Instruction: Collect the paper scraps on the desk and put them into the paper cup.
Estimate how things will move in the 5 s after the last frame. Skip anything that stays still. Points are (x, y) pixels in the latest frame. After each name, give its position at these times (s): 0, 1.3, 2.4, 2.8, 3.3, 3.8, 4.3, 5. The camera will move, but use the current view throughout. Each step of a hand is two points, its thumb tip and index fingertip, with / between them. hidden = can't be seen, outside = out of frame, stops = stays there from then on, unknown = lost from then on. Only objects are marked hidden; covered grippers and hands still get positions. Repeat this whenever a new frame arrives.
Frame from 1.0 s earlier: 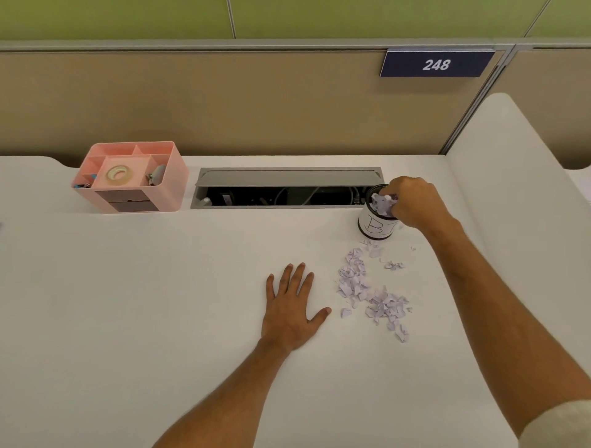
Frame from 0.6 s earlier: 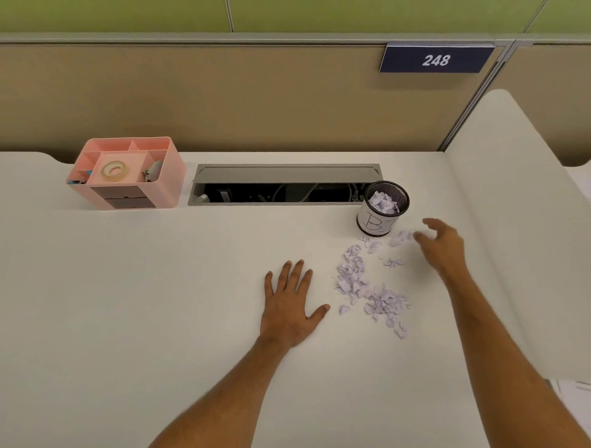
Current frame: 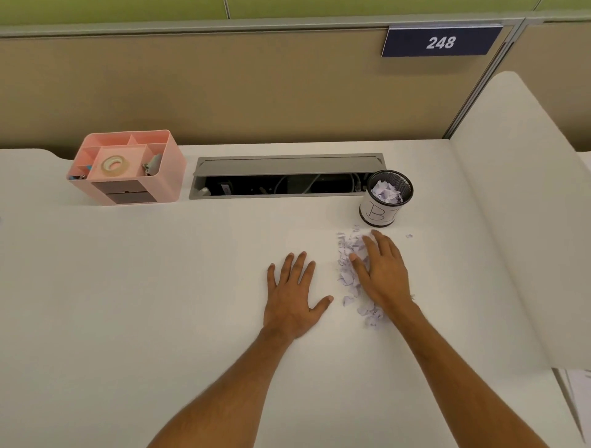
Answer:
pile of paper scraps: (358, 275) (355, 279) (363, 279) (360, 278) (345, 283) (372, 304) (339, 281) (367, 277)
right hand: (353, 252)/(364, 236) (369, 295)/(359, 285) (418, 187)/(409, 167) (382, 246)/(402, 236) (329, 271)/(334, 244) (365, 327)/(390, 286) (330, 282)/(337, 262) (360, 282)/(368, 253)

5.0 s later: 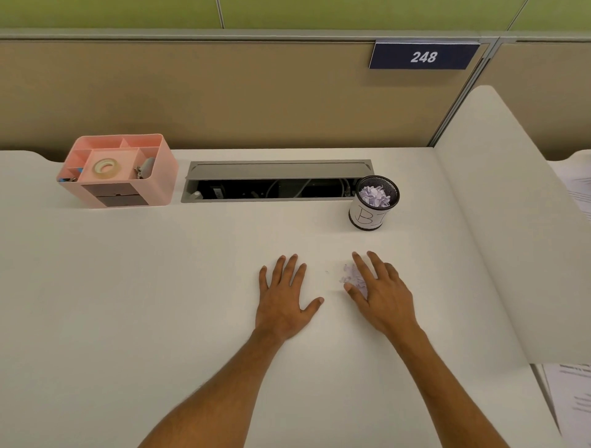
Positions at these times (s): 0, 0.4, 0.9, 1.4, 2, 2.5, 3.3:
pile of paper scraps: (356, 278) (351, 272) (363, 241) (368, 192) (376, 193) stops
right hand: (350, 283)/(358, 255) (341, 274)/(352, 260) (357, 235)/(363, 243) (368, 176)/(377, 180) (392, 248)/(393, 243) (336, 275)/(339, 258) (386, 301)/(378, 295)

